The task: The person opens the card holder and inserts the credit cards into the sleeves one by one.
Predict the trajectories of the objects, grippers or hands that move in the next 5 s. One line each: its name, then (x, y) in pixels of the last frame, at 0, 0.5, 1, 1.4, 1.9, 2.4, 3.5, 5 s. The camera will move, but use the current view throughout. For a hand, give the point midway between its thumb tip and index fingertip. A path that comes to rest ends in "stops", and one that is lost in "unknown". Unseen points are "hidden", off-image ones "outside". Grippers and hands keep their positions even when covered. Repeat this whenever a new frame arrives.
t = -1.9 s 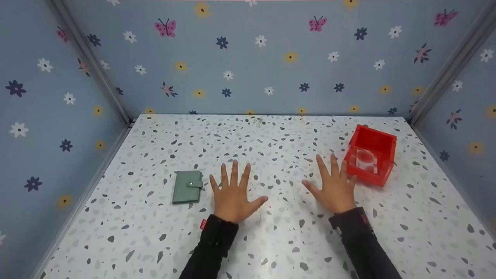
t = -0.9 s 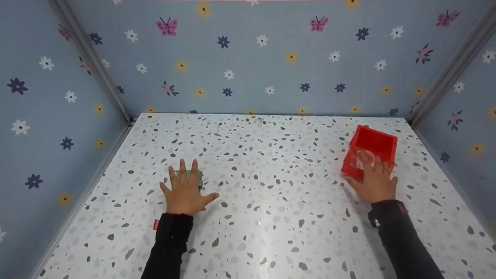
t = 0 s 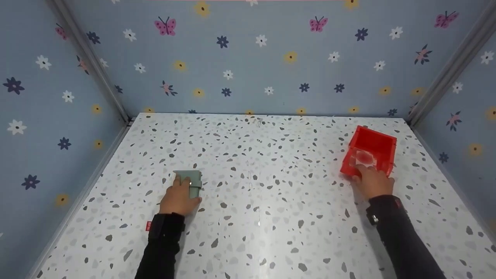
green card holder: (187, 185) (192, 188) (204, 192) (218, 196) (234, 201) (250, 206) (264, 209) (264, 210)
red plastic bin: (370, 153) (369, 155) (364, 157) (356, 160) (347, 161) (336, 165) (326, 172) (326, 175)
red and white credit card: (363, 158) (363, 160) (358, 163) (350, 165) (342, 165) (331, 169) (321, 176) (321, 179)
left hand: (188, 184) (193, 187) (206, 192) (221, 196) (238, 202) (253, 210) (268, 214) (259, 211)
right hand: (348, 172) (346, 173) (342, 177) (336, 178) (327, 180) (317, 185) (307, 194) (273, 192)

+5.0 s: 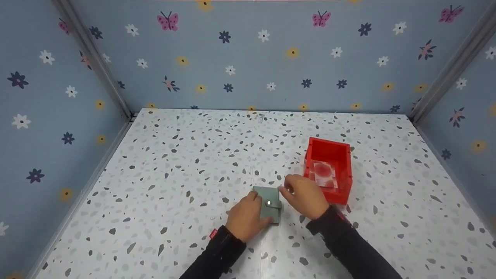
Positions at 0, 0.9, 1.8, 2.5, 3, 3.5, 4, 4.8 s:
green card holder: (266, 205) (264, 203) (266, 205) (265, 204) (265, 203) (256, 206) stops
left hand: (261, 205) (263, 209) (262, 207) (276, 208) (271, 204) (234, 189) (232, 195) (233, 195)
right hand: (275, 187) (264, 199) (290, 203) (285, 200) (284, 206) (285, 205) (285, 204) (299, 166)

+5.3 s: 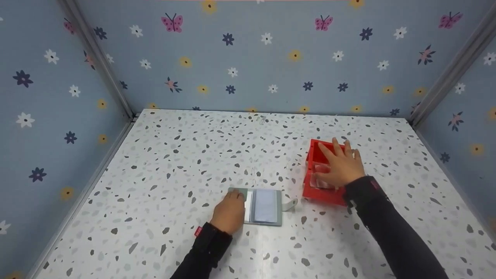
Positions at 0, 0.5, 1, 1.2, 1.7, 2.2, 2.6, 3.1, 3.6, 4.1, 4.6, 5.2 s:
red and white credit card: (320, 176) hidden hidden hidden (317, 175) (317, 175) (321, 171) (315, 148) (267, 185) (272, 194) (269, 200) (268, 197)
left hand: (235, 195) (236, 196) (236, 196) (236, 196) (237, 196) (237, 196) (235, 196) (235, 195) (235, 197) (235, 195) (236, 196) (257, 184)
right hand: (312, 156) (309, 172) (314, 174) (314, 171) (316, 170) (316, 167) (316, 159) (313, 137) (267, 174) (271, 184) (268, 190) (269, 188)

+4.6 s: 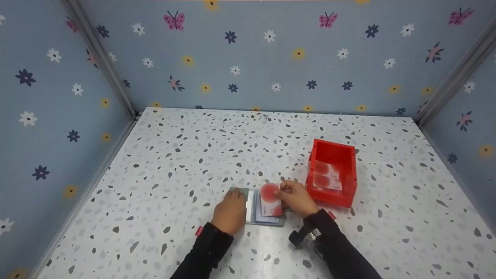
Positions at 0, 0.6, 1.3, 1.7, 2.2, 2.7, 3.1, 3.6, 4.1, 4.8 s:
red and white credit card: (270, 200) (270, 198) (258, 193) (249, 194) (246, 198) (248, 202) (250, 203) (250, 203) (257, 205) (265, 205)
left hand: (238, 196) (258, 184) (247, 179) (238, 178) (236, 183) (238, 186) (240, 189) (240, 189) (245, 191) (250, 205)
right hand: (270, 190) (271, 189) (268, 185) (267, 187) (264, 202) stops

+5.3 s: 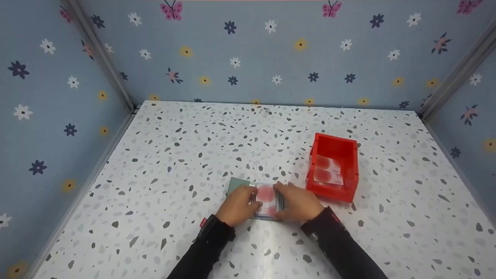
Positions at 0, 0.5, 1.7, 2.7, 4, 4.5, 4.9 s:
red and white credit card: (328, 164) (328, 164) hidden hidden (328, 171) (329, 146) (296, 148)
right hand: (267, 196) (262, 197) (319, 154) (318, 170) (321, 163) (327, 136) (296, 140)

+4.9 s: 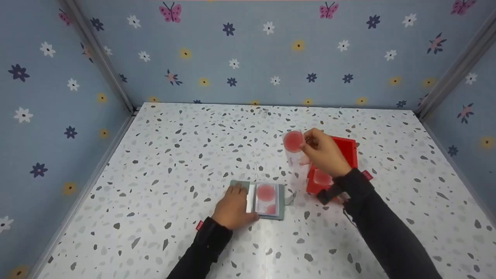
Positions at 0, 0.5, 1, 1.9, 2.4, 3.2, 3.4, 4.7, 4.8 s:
red and white credit card: (266, 199) (266, 199) (266, 199) (267, 197) (268, 196) (244, 197) stops
red and white credit card: (295, 148) (268, 187) (282, 191) (285, 192) (286, 193) (282, 193) (280, 192) (262, 197) (262, 197)
left hand: (246, 198) (246, 197) (246, 198) (270, 196) (268, 196) (232, 179) stops
right hand: (295, 140) (267, 178) (282, 183) (285, 185) (284, 185) (281, 185) (280, 186) (260, 190) (260, 190)

